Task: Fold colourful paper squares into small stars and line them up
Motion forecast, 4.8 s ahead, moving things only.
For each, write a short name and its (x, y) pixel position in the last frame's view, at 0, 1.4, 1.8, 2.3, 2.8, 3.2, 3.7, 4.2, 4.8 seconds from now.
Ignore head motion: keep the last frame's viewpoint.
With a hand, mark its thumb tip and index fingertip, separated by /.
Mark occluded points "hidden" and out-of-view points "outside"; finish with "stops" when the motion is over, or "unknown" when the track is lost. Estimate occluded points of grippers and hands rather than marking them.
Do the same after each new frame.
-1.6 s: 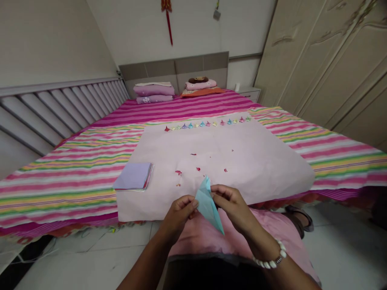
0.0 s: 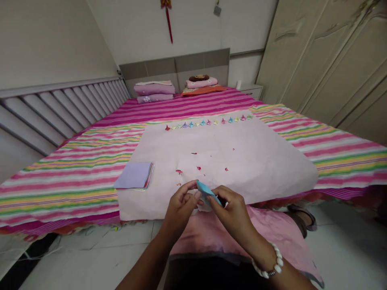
turquoise folded origami paper: (206, 191) (201, 195) (201, 195) (198, 198) (195, 197) (196, 197) (202, 199) (201, 194) (200, 196)
left hand: (200, 192)/(199, 182) (194, 191)/(199, 184) (193, 193)/(199, 184) (193, 197)/(197, 185) (192, 190)/(195, 186) (193, 191)/(194, 186) (197, 198)/(195, 191) (198, 197)/(197, 198) (197, 197)/(197, 197)
right hand: (209, 196)/(206, 202) (211, 198)/(204, 200) (212, 198)/(204, 199) (209, 201)/(201, 200) (203, 205)/(191, 196) (203, 207)/(194, 202) (207, 198)/(200, 195) (200, 205)/(202, 203) (204, 196)/(198, 201)

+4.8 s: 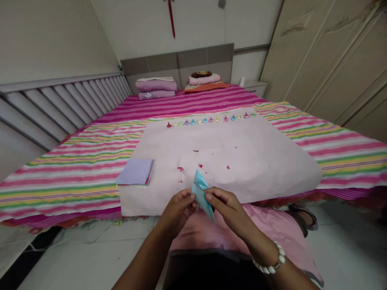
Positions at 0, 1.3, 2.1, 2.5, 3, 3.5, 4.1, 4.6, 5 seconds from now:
turquoise folded origami paper: (201, 193) (207, 205) (207, 208) (204, 205) (199, 187) (202, 197) (199, 189) (204, 207) (196, 207)
left hand: (198, 194)/(199, 194) (205, 200)/(208, 197) (205, 197)/(212, 200) (202, 193)/(208, 194) (199, 193)/(199, 190) (199, 191)/(200, 195) (202, 197)/(202, 194) (204, 197)/(207, 210) (196, 191)/(196, 212)
right hand: (206, 194)/(200, 198) (209, 190)/(207, 196) (209, 191)/(208, 186) (207, 194)/(208, 183) (207, 196)/(208, 197) (206, 195)/(206, 201) (205, 196)/(207, 200) (208, 191)/(208, 197) (206, 196)/(207, 197)

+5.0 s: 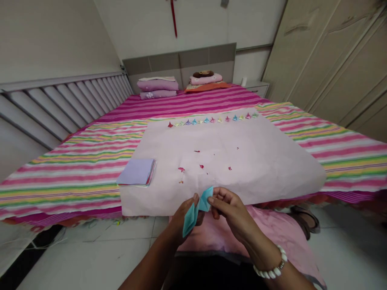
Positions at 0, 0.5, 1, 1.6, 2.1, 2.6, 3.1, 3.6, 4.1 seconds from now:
turquoise folded origami paper: (197, 209) (201, 209) (203, 212) (200, 200) (206, 191) (201, 192) (201, 190) (200, 190) (197, 193)
left hand: (197, 192)/(197, 213) (201, 191)/(205, 211) (200, 192)/(217, 208) (193, 188)/(200, 201) (198, 191)/(195, 181) (194, 186)/(196, 181) (191, 184)/(196, 185) (192, 186)/(196, 184) (190, 190)/(194, 183)
right hand: (208, 198)/(208, 198) (211, 193)/(211, 181) (208, 196)/(208, 183) (196, 216)/(198, 195) (210, 199)/(210, 205) (210, 200)/(206, 203) (212, 199)/(210, 191) (210, 201)/(200, 189) (208, 204)/(197, 191)

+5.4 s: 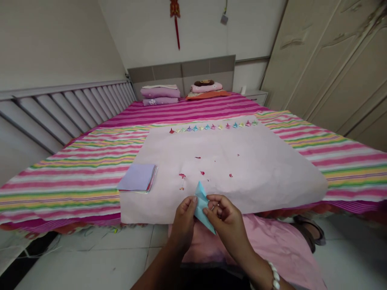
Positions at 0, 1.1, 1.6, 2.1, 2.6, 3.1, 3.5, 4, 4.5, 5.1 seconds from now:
turquoise folded origami paper: (202, 208) (201, 216) (199, 218) (207, 223) (204, 221) (202, 219) (203, 220) (202, 219) (203, 220) (199, 206)
right hand: (204, 207)/(207, 198) (207, 203)/(206, 201) (207, 206)/(207, 199) (212, 204)/(214, 205) (210, 208)/(211, 205) (207, 209)/(209, 214) (208, 207)/(209, 214) (209, 206)/(209, 215) (209, 206)/(209, 215) (201, 216)/(200, 214)

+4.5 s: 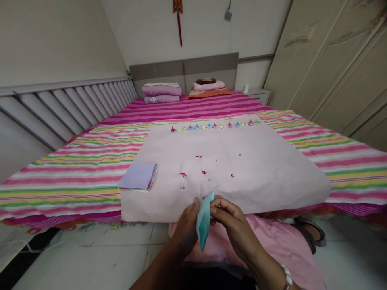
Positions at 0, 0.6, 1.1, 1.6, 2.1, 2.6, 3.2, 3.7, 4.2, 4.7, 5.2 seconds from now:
turquoise folded origami paper: (204, 219) (200, 205) (207, 202) (210, 198) (213, 206) (219, 206) (219, 209) (218, 206) (217, 208) stops
left hand: (199, 196)/(206, 219) (192, 194)/(193, 211) (202, 201)/(201, 215) (202, 201)/(207, 211) (209, 211)/(206, 204) (191, 193)/(191, 182) (195, 196)/(201, 189) (193, 196)/(200, 190) stops
right hand: (210, 206)/(210, 215) (202, 216)/(201, 213) (214, 208)/(213, 209) (213, 206)/(214, 201) (210, 209)/(210, 212) (217, 207)/(214, 205) (218, 210)/(215, 203) stops

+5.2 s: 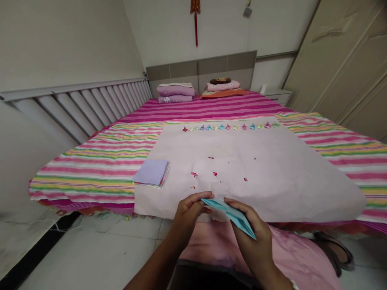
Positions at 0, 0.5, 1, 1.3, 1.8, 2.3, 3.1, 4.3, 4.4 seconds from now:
turquoise folded origami paper: (229, 213) (222, 215) (226, 218) (223, 215) (223, 216) (222, 211) (229, 212) (219, 215) (219, 216)
left hand: (204, 200)/(210, 193) (206, 202)/(208, 197) (211, 209)/(212, 198) (207, 202)/(204, 196) (204, 214)/(210, 213) (206, 207)/(204, 199) (218, 215)/(224, 214) (218, 213)/(215, 189) (217, 213)/(213, 190)
right hand: (232, 215)/(229, 204) (229, 218)/(227, 214) (228, 218)/(225, 213) (226, 219)/(224, 212) (227, 219)/(225, 211) (225, 220)/(223, 213) (225, 217)/(225, 218) (220, 218)/(226, 212) (220, 215)/(224, 211)

